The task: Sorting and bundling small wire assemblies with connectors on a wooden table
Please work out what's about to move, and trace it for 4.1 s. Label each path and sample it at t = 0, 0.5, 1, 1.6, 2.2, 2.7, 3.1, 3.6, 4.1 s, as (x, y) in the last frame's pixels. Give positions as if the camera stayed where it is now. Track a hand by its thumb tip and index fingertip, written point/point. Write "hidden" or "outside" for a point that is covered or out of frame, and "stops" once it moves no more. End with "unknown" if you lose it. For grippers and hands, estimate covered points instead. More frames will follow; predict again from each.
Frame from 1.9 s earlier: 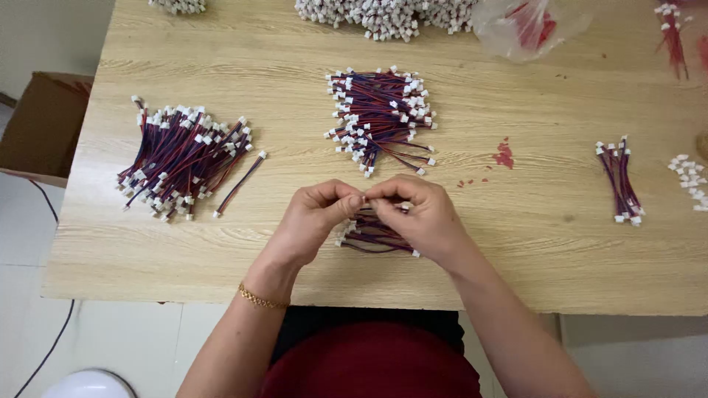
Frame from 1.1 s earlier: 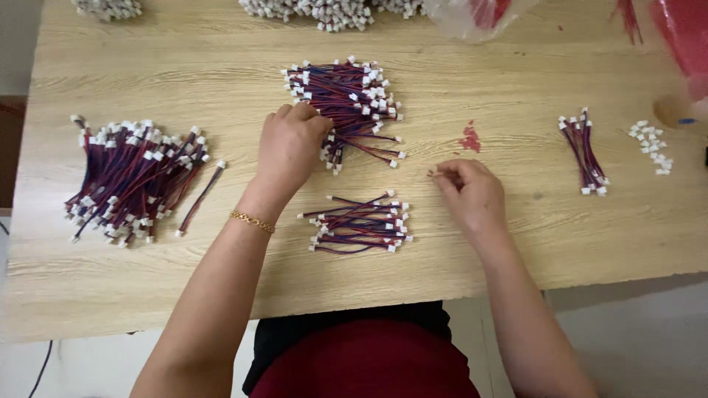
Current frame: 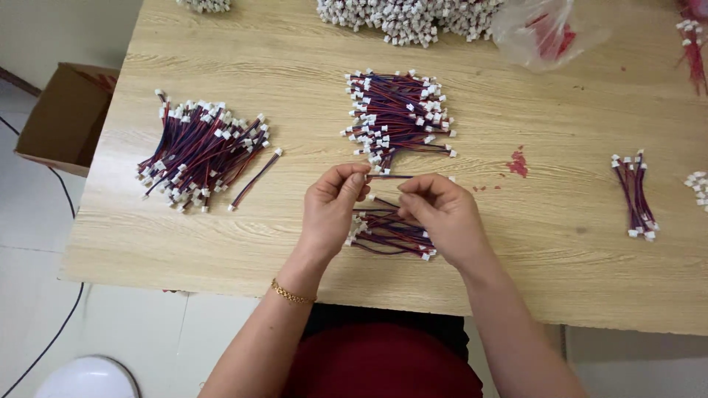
red and blue wire with white connectors: (407, 177) (389, 184) (399, 193) (399, 198) (400, 197) (395, 200) hidden hidden hidden
red and blue wire with white connectors: hidden hidden hidden hidden (422, 149) (422, 149) (424, 152) (436, 141) (401, 167)
left hand: (359, 174)/(366, 169) (367, 184)/(364, 173) (375, 189)/(369, 173) (376, 194)/(372, 177) (379, 193)/(374, 175) (369, 162)/(370, 156) (390, 147)/(387, 139) (393, 140)/(391, 133) (373, 182)/(361, 173)
right hand: (400, 197)/(402, 188) (386, 195)/(390, 181) (384, 193)/(382, 185) (380, 200)/(383, 191) (389, 197)/(386, 186) (384, 202)/(382, 194) (463, 195)/(457, 187) (479, 193)/(484, 186) (486, 187)/(489, 189)

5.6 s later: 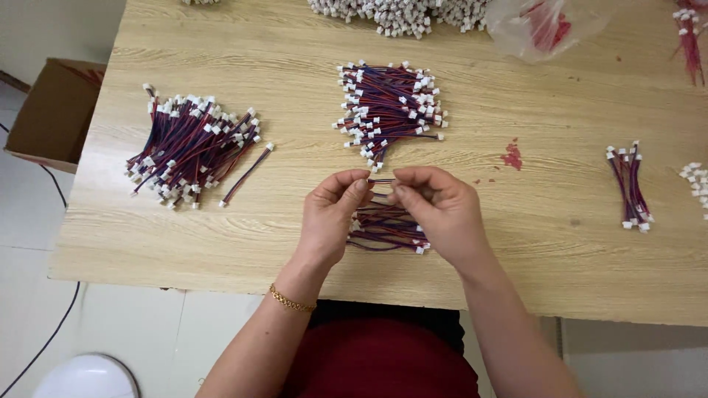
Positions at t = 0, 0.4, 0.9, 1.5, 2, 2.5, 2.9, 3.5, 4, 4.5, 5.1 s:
red and blue wire with white connectors: hidden hidden hidden hidden hidden hidden (416, 138) (402, 134) (411, 173) (399, 190) (400, 196)
left hand: (364, 181)/(366, 174) (369, 186)/(365, 170) (372, 191)/(369, 174) (368, 188)/(365, 167) (364, 194)/(368, 179) (378, 141)/(375, 134) (379, 145)/(377, 138) (364, 147)/(367, 139) (368, 177)/(370, 164) (378, 188)/(372, 168) (384, 194)/(379, 175)
right hand: (395, 191)/(397, 174) (380, 185)/(381, 181) (378, 195)/(381, 189) (384, 192)/(382, 185) (373, 195)/(365, 189) (483, 183)/(478, 173) (493, 189)/(492, 180) (475, 191)/(477, 187) (399, 192)/(398, 179) (383, 189)/(382, 186) (380, 197)/(383, 191)

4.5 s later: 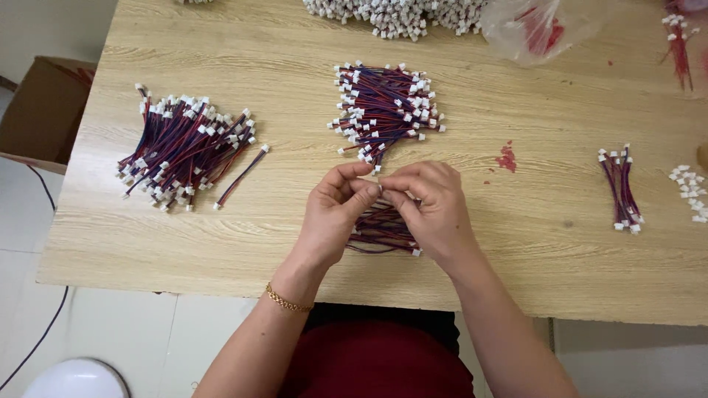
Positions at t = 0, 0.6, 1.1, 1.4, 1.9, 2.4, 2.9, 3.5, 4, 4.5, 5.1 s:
red and blue wire with white connectors: (396, 191) (398, 197) (394, 202) (376, 192) (376, 199) (376, 199) hidden hidden hidden hidden hidden
red and blue wire with white connectors: hidden hidden hidden hidden (372, 136) (385, 151) (386, 181) (390, 193) (394, 198) (397, 198) (373, 193)
left hand: (375, 189)/(369, 169) (381, 195)/(376, 175) (374, 204)/(373, 184) (343, 182)/(340, 175) (345, 151)/(341, 145) (349, 175)/(346, 165) (367, 186)/(363, 172) (368, 190)/(364, 172) (370, 194)/(365, 177) (371, 194)/(365, 176) (341, 178)/(346, 169)
right hand: (381, 190)/(380, 186) (378, 197)/(381, 191) (381, 205)/(373, 198) (382, 196)/(380, 186) (502, 188)/(503, 179) (489, 182)/(493, 182) (396, 193)/(393, 182) (375, 192)/(375, 186) (378, 195)/(376, 189) (381, 196)/(378, 184) (372, 205)/(372, 193)

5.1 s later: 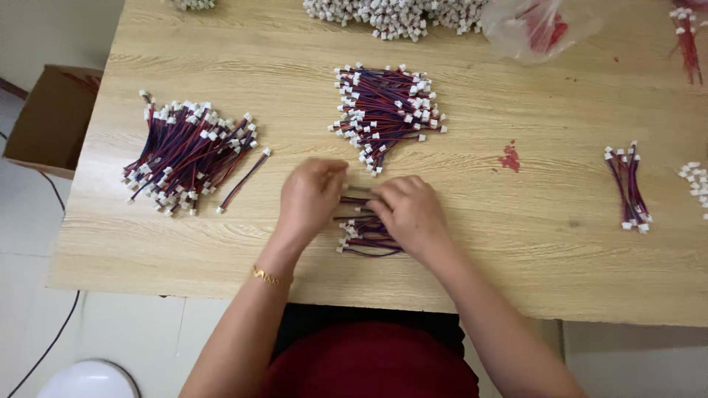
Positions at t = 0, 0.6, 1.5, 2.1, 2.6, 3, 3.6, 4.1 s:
red and blue wire with white connectors: hidden (394, 137) (377, 180) (387, 187) (387, 185) (386, 187) (383, 195) hidden
left hand: (342, 177)/(347, 168) (359, 141)/(361, 134) (355, 174)/(358, 168) (363, 182)/(359, 164) (365, 182)/(363, 164) (359, 187)/(355, 162) (350, 190)/(345, 183) (388, 150)/(387, 133)
right hand: (373, 203)/(373, 192) (492, 170)/(498, 166) (380, 189)/(380, 181) (366, 184)/(368, 176) (364, 185)/(368, 176) (376, 190)/(371, 182) (472, 173)/(471, 165) (521, 173)/(511, 163)

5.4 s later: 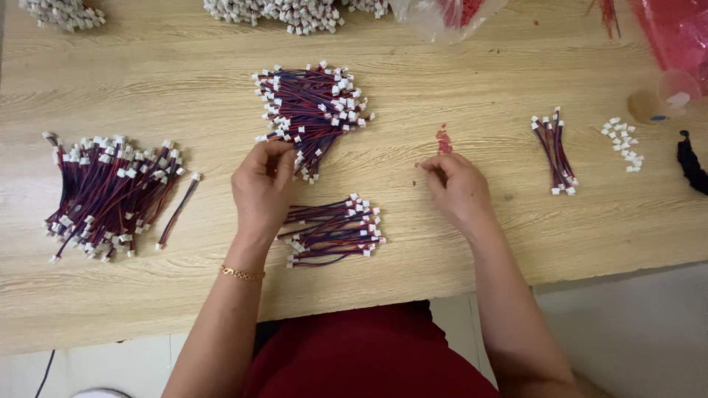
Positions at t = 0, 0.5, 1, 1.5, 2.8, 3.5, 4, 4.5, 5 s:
red and blue wire with white connectors: (321, 139) (322, 165) (319, 187) (318, 191) (312, 221) hidden hidden hidden hidden
red and blue wire with white connectors: hidden hidden hidden hidden hidden hidden (315, 146) (306, 153) (306, 189)
left hand: (288, 154)/(289, 148) (288, 180)/(287, 173) (285, 190)/(289, 185) (284, 200)/(281, 183) (289, 225)/(284, 201) (298, 187)/(293, 175) (295, 168)/(292, 163) (269, 166)/(273, 167) (283, 178)/(283, 177)
right hand: (429, 177)/(424, 170) (412, 183)/(419, 183) (379, 191)/(380, 183) (293, 207)/(284, 198) (293, 229)/(284, 225) (429, 174)/(430, 165) (415, 163)/(422, 163) (375, 174)/(377, 164) (308, 195)/(305, 185)

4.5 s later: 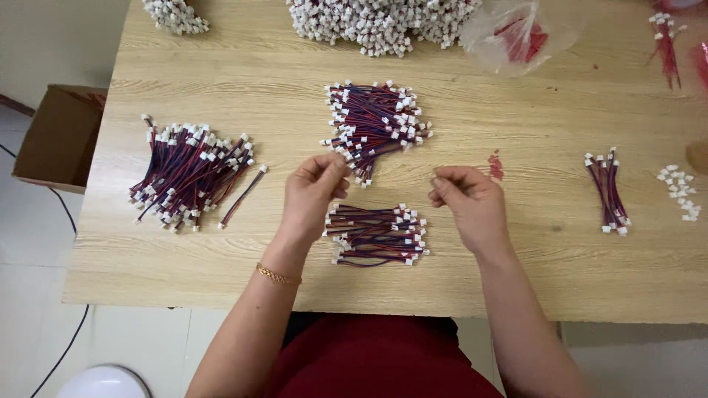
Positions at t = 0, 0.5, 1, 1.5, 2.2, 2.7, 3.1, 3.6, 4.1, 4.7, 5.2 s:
red and blue wire with white connectors: (378, 153) (373, 185) (380, 186) (386, 192) (381, 196) (379, 200) (379, 211) (372, 210) hidden hidden hidden
red and blue wire with white connectors: hidden hidden hidden hidden hidden hidden hidden hidden (391, 161) (383, 177) (392, 182)
left hand: (342, 161)/(344, 163) (352, 174)/(350, 174) (359, 175)/(354, 171) (363, 182)/(360, 174) (356, 184)/(352, 174) (354, 191)/(351, 180) (342, 207)/(342, 195) (358, 179)/(349, 167) (351, 171)/(356, 165) (346, 190)/(348, 181) (356, 190)/(359, 181)
right hand: (435, 182)/(438, 173) (375, 190)/(374, 181) (378, 188)/(375, 179) (370, 193)/(368, 181) (364, 197)/(363, 188) (365, 200)/(362, 188) (352, 213)/(346, 205) (399, 202)/(389, 194) (491, 194)/(482, 189) (464, 178)/(471, 178) (379, 197)/(376, 185)

